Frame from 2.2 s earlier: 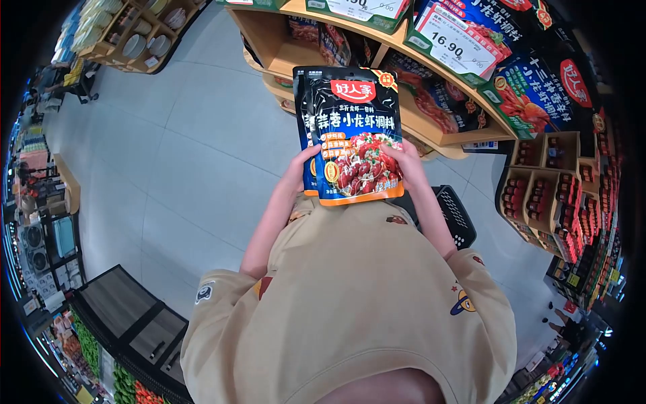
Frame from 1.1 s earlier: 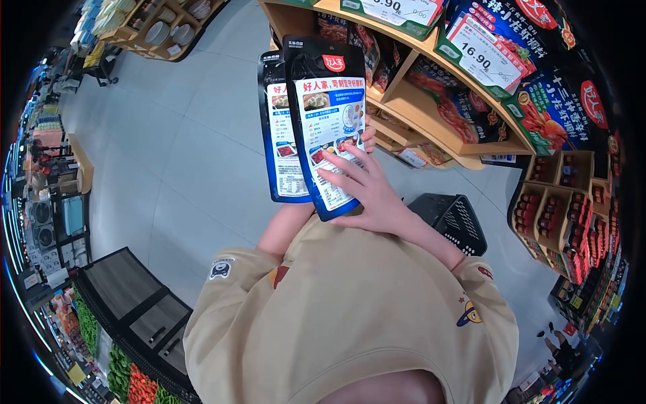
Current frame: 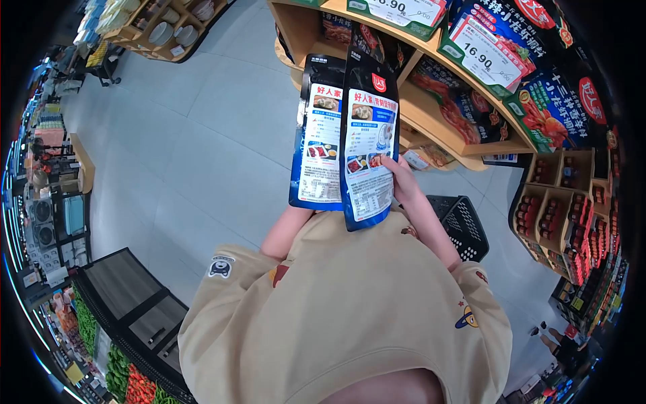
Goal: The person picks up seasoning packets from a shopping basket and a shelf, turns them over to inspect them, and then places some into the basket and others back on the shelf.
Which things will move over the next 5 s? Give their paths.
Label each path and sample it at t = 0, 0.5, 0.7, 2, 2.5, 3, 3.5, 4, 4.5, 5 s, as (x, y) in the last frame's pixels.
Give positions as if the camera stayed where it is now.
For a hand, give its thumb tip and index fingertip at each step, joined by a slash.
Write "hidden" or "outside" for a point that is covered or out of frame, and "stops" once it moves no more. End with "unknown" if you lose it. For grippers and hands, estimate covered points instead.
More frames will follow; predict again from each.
garlic crayfish seasoning packet: (321, 136) (322, 133) (323, 125) hidden hidden hidden hidden hidden (390, 214) (421, 270)
garlic crayfish seasoning packet: (369, 136) (391, 134) (407, 133) (409, 136) (403, 133) (396, 133) (398, 131) (369, 134) (394, 212) (423, 270)
left hand: (312, 139)/(337, 131) (310, 127)/(333, 120) (299, 122)/(322, 114) unknown
right hand: (382, 157)/(373, 150) (408, 153)/(409, 151) (423, 155)/(423, 150) (415, 163)/(418, 160) (412, 161)/(414, 158) (419, 162)/(414, 158) (416, 155)/(409, 150) (388, 163)/(392, 155) (396, 249)/(407, 236) (413, 299)/(423, 289)

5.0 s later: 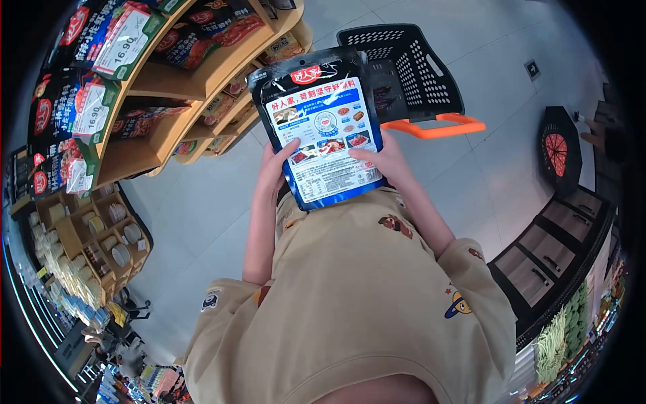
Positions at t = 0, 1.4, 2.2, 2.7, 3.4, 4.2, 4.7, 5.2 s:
garlic crayfish seasoning packet: (317, 131) (377, 29) (367, 78) (356, 69) hidden hidden hidden hidden
garlic crayfish seasoning packet: (322, 128) (378, 40) (367, 83) hidden hidden hidden hidden hidden
garlic crayfish seasoning packet: (57, 168) (57, 168) (57, 168) (57, 168) (57, 168) (57, 168) (54, 175) (31, 206)
left hand: (293, 139)/(293, 132) (264, 172)/(265, 170) (298, 229)/(300, 229) (301, 216)/(301, 217) (266, 236)/(270, 234) (233, 233)/(238, 231) (242, 244)/(246, 242) (135, 230)/(133, 223)
right hand: (353, 153)/(357, 133) (397, 41)/(393, 38) (373, 94)/(373, 95) (369, 77)/(367, 79) (287, 122)/(287, 125) (56, 173)/(48, 154) (52, 165)/(56, 160) (22, 194)/(25, 191)

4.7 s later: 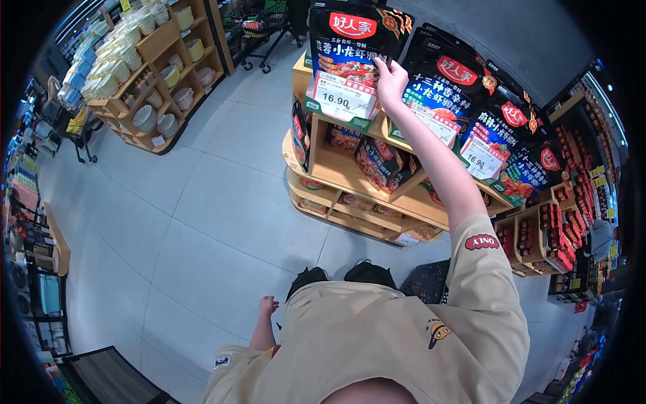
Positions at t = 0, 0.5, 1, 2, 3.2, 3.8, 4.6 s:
garlic crayfish seasoning packet: (353, 56) (401, 42) (415, 151) (374, 155) (410, 188) stops
left hand: (272, 296)/(272, 296) (305, 207)/(301, 196) (382, 216)/(376, 188) (374, 225)/(367, 208) (363, 232)/(370, 223) unknown
right hand: (378, 60)/(378, 65) (442, 47)/(437, 52) (449, 155)/(442, 151) (418, 216)/(438, 182) (432, 228)/(415, 213) (432, 229)/(415, 214) unknown

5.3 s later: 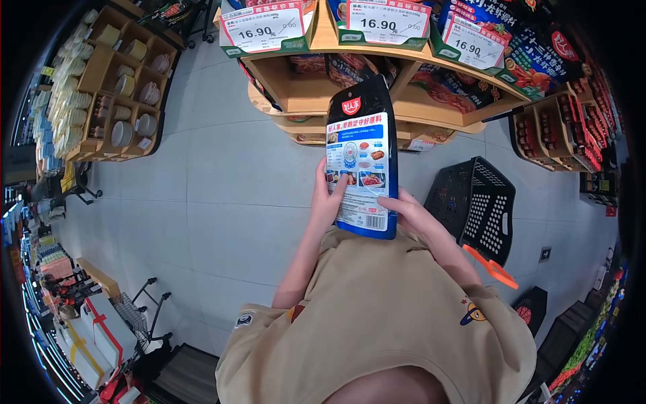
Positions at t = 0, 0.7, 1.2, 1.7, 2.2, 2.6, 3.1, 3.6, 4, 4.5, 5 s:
garlic crayfish seasoning packet: (361, 160) (425, 196) (515, 213) (486, 214) (464, 197) (465, 195) (464, 199) (464, 199) hidden hidden hidden
green-trimmed thirteen-spice seasoning packet: (540, 57) (540, 57) (540, 57) (540, 57) (540, 57) (540, 57) (540, 57) (540, 57) (543, 59) (567, 63) (525, 116)
left hand: (345, 177)/(330, 157) (418, 195)/(435, 205) (426, 209)/(419, 201) (362, 255)/(353, 258) (329, 287)/(324, 290) (365, 263)/(359, 265) (375, 240)/(369, 242) (355, 213)/(350, 214) (346, 193)/(343, 195) (372, 160)/(372, 158) (496, 168)/(488, 136)
right hand: (379, 198)/(371, 182) (491, 204)/(500, 183) (530, 225)/(526, 222) (500, 214)/(499, 215) (469, 204)/(466, 204) (461, 208)/(458, 208) (480, 206)/(476, 204) (530, 134)/(528, 129) (562, 75)/(561, 75) (586, 81)/(584, 77) (559, 120)/(553, 118)

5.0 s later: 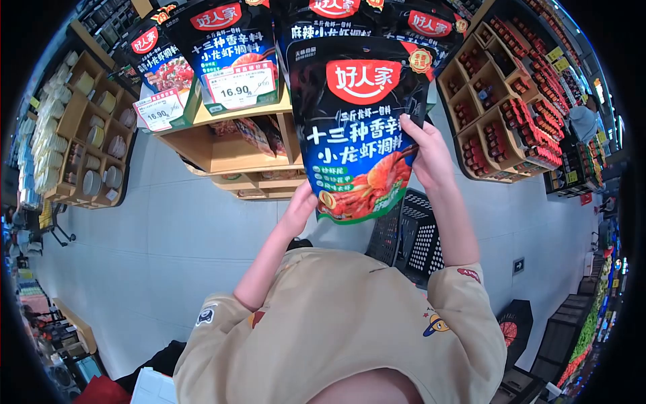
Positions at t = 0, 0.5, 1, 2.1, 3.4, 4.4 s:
green-trimmed thirteen-spice seasoning packet: (359, 131) (352, 162) (347, 162) (353, 158) (366, 183) (364, 185)
left hand: (319, 197)/(325, 167) (303, 193)/(323, 186) (301, 190)/(322, 184) (344, 215)/(332, 190) (316, 202)/(335, 202) (315, 205)/(334, 207)
right hand: (406, 117)/(398, 119) (393, 161)/(385, 162) (373, 206)/(374, 189) (342, 222)/(370, 182) (393, 213)/(381, 204) (390, 216)/(378, 208)

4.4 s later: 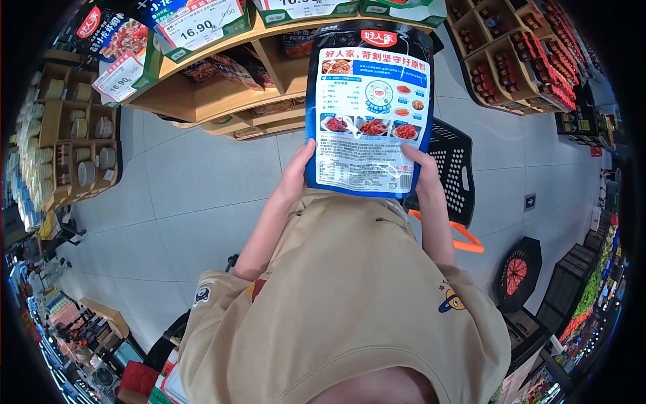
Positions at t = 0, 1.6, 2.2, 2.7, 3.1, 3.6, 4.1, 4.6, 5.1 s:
green-trimmed thirteen-spice seasoning packet: (368, 109) (308, 166) (414, 156) (427, 170) (408, 161) (406, 157) (406, 157) hidden hidden
left hand: (309, 138)/(334, 138) (306, 136)/(322, 165) (318, 149)/(322, 150) (260, 197)/(259, 199) (267, 209)/(263, 211) (275, 188)/(275, 192) (278, 149)/(281, 149) (265, 114)/(270, 110) (245, 101)/(250, 100)
right hand: (404, 146)/(389, 135) (386, 163)/(392, 139) (453, 166)/(457, 151) (449, 172)/(448, 174) (423, 164)/(421, 165) (418, 166)/(414, 166) (412, 144)/(412, 141) (392, 25)/(389, 19) unknown

